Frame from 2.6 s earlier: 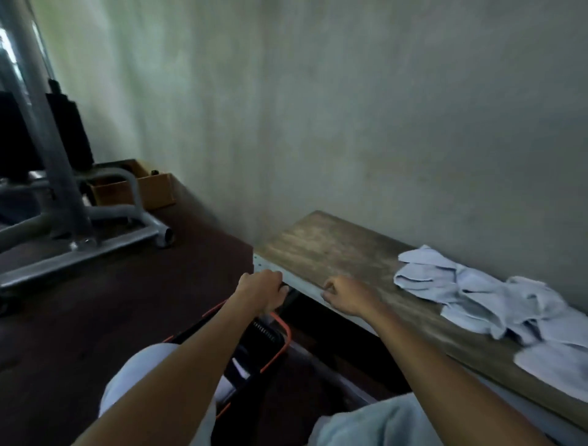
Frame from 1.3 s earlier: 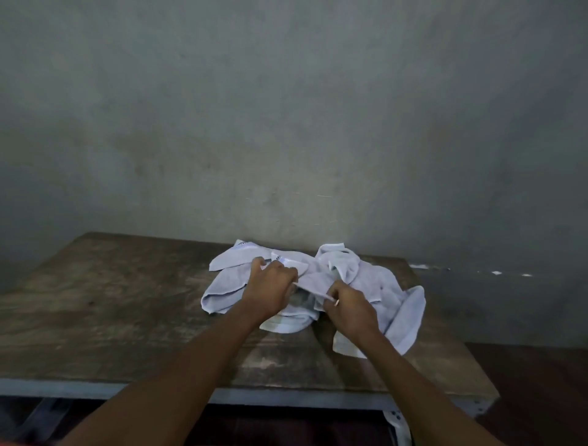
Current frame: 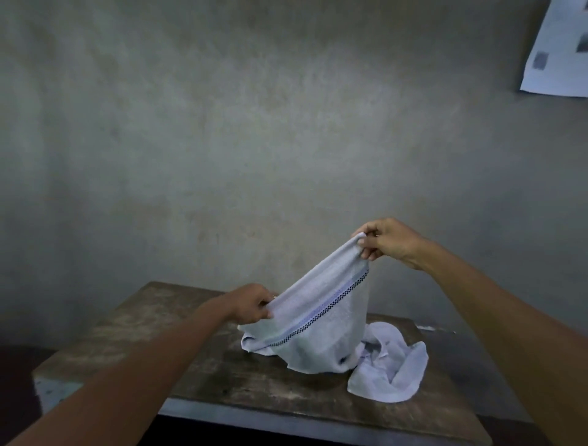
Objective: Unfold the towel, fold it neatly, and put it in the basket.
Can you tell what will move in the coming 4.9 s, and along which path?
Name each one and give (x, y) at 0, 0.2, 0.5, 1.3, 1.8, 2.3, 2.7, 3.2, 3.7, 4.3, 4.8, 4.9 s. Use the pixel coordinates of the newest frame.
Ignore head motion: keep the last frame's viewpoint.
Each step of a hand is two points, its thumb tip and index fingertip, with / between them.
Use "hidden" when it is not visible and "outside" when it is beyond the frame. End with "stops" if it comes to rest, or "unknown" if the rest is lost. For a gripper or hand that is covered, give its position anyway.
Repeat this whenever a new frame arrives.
white towel with checkered stripe: (320, 322) (320, 295) (293, 253) (271, 239) (269, 242) (285, 215) (272, 332) (269, 394) (269, 395) (270, 370) (257, 268) (253, 267)
left hand: (269, 314)/(259, 317) (245, 282)/(241, 285) (217, 185)/(217, 186) (180, 82)/(182, 92) (195, 110)/(196, 111) (192, 89)/(194, 92) (196, 229)/(196, 235) (209, 360)/(209, 366) (224, 345)/(225, 348) (195, 326)/(204, 321) (191, 213)/(191, 218) (186, 221)/(188, 226)
right hand: (361, 242)/(355, 242) (370, 234)/(367, 231) (364, 175)/(368, 172) (382, 107)/(393, 102) (362, 130)/(366, 124) (397, 118)/(406, 110) (373, 250)/(376, 246) (336, 373)/(339, 375) (329, 355)/(326, 354) (335, 318)/(336, 326) (333, 232)/(335, 238) (332, 230)/(332, 238)

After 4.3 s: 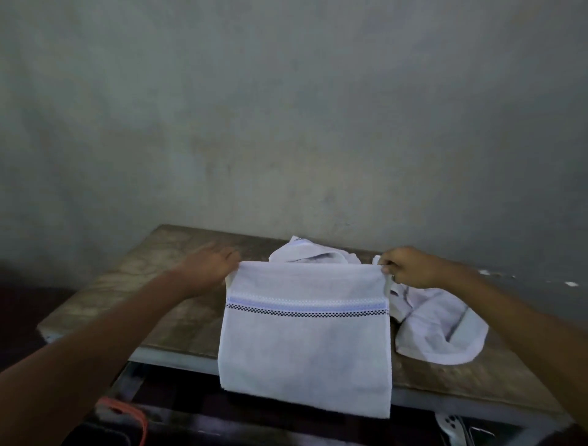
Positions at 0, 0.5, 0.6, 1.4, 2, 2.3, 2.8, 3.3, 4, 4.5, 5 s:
white towel with checkered stripe: (307, 335) (286, 206) (280, 204) (257, 224) (272, 350) (269, 350) (269, 350) (268, 350) (255, 277) (271, 278) (272, 334)
left hand: (209, 277)/(219, 271) (176, 122)/(180, 131) (171, 135)/(177, 145) (156, 211)/(162, 215) (189, 324)/(190, 330) (191, 330)/(186, 333) (192, 318)/(193, 318) (192, 322)/(193, 320) (166, 260)/(167, 253) (189, 297)/(190, 291) (187, 381)/(191, 366)
right hand: (384, 267)/(388, 277) (400, 145)/(403, 156) (400, 143)/(399, 155) (352, 204)/(348, 210) (343, 310)/(340, 316) (330, 305)/(327, 309) (329, 312)/(325, 312) (327, 313)/(326, 310) (338, 240)/(334, 240) (350, 289)/(348, 286) (354, 367)/(354, 360)

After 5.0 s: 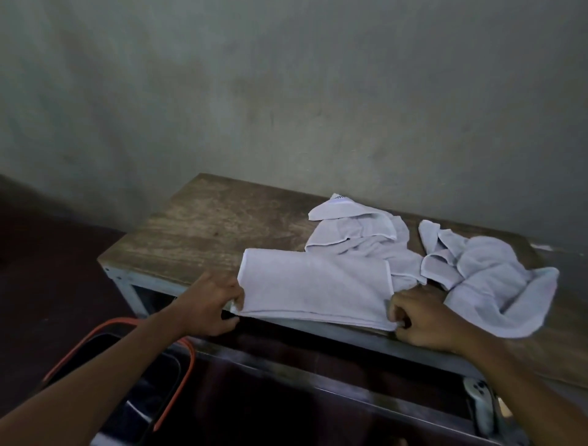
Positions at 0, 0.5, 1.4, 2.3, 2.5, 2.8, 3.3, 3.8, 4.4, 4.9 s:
white towel with checkered stripe: (315, 288) (312, 288) (316, 284) (309, 276) (299, 275) (290, 273) (333, 270) (356, 271) (358, 273) (353, 280)
left hand: (234, 322)/(237, 309) (293, 270)/(284, 250) (263, 243)/(265, 243) (226, 268)/(223, 263) (235, 266)/(223, 286) (256, 275)/(239, 278) (300, 255)/(296, 249) (387, 296)/(389, 290) (391, 308)/(394, 302) (348, 264)/(346, 244)
right hand: (399, 329)/(400, 322) (316, 280)/(322, 256) (381, 253)/(381, 250) (333, 246)/(334, 230) (270, 244)/(263, 237) (259, 242)/(255, 241) (322, 217)/(317, 212) (384, 247)/(390, 246) (384, 249)/(388, 247) (365, 270)/(371, 244)

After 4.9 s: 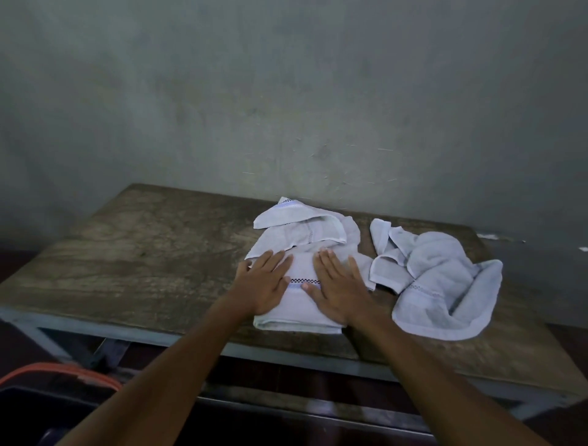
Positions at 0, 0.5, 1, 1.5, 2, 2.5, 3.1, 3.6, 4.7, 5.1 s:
white towel with checkered stripe: (300, 292) (291, 313) (283, 314) (221, 295) (194, 311) (196, 306) (192, 290) (186, 271) stops
left hand: (289, 278)/(291, 254) (271, 290)/(254, 289) (281, 261)/(275, 273) (191, 260)/(196, 267) (152, 277)/(147, 275) (142, 279)/(138, 283) (172, 273)/(161, 253) (173, 267)/(165, 247) (215, 261)/(217, 242) (210, 252)/(216, 239)
right hand: (307, 283)/(317, 252) (299, 271)/(305, 261) (287, 274)/(289, 269) (265, 265)/(263, 261) (212, 268)/(220, 262) (216, 259)/(222, 261) (191, 270)/(202, 247) (186, 261)/(194, 241) (221, 297)/(217, 291) (218, 288)/(214, 278)

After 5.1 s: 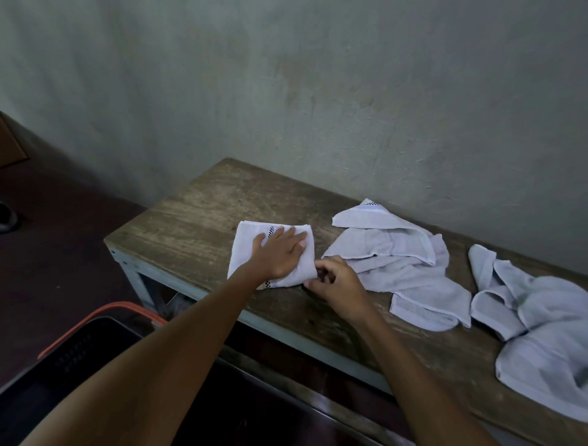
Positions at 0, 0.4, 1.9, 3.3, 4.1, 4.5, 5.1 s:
white towel with checkered stripe: (271, 256) (272, 256) (274, 257) (273, 256) (282, 267) stops
left hand: (300, 242)/(304, 229) (298, 243)/(300, 230) (306, 244)/(306, 227) (305, 242)/(306, 226) (220, 251)/(225, 262) (248, 299)/(253, 285) (250, 284)/(250, 301)
right hand: (305, 281)/(303, 270) (304, 279)/(301, 268) (310, 289)/(306, 288) (307, 286)/(301, 279) (300, 249)/(317, 259) (257, 265)/(258, 245) (255, 261)/(265, 237)

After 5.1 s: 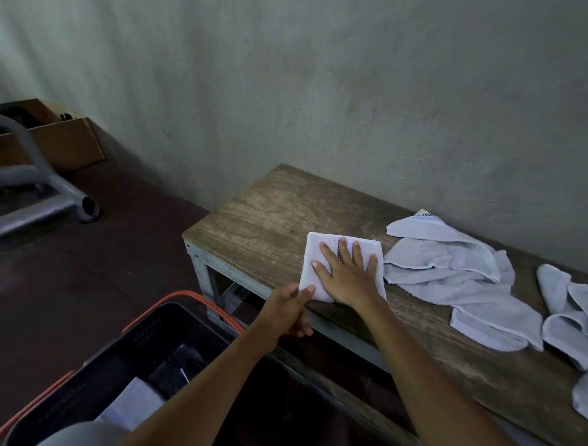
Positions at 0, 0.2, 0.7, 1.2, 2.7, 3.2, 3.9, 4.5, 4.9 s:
white towel with checkered stripe: (343, 269) (342, 268) (342, 269) (341, 268) (234, 311) (91, 428) (124, 426) (117, 426) (127, 427)
left hand: (314, 285)/(312, 300) (307, 274)/(296, 292) (320, 249)/(309, 232) (319, 247)/(309, 251) (179, 269)/(167, 256) (20, 440)/(23, 415) (79, 440)/outside (95, 438)/(79, 428) (119, 431)/(103, 433)
right hand: (315, 263)/(324, 241) (321, 257)/(333, 237) (376, 256)/(383, 250) (359, 258)/(369, 264) (309, 249)/(315, 241) (141, 371)/(151, 359) (135, 388)/(137, 384) (130, 399)/(138, 382) (132, 419)/(139, 389)

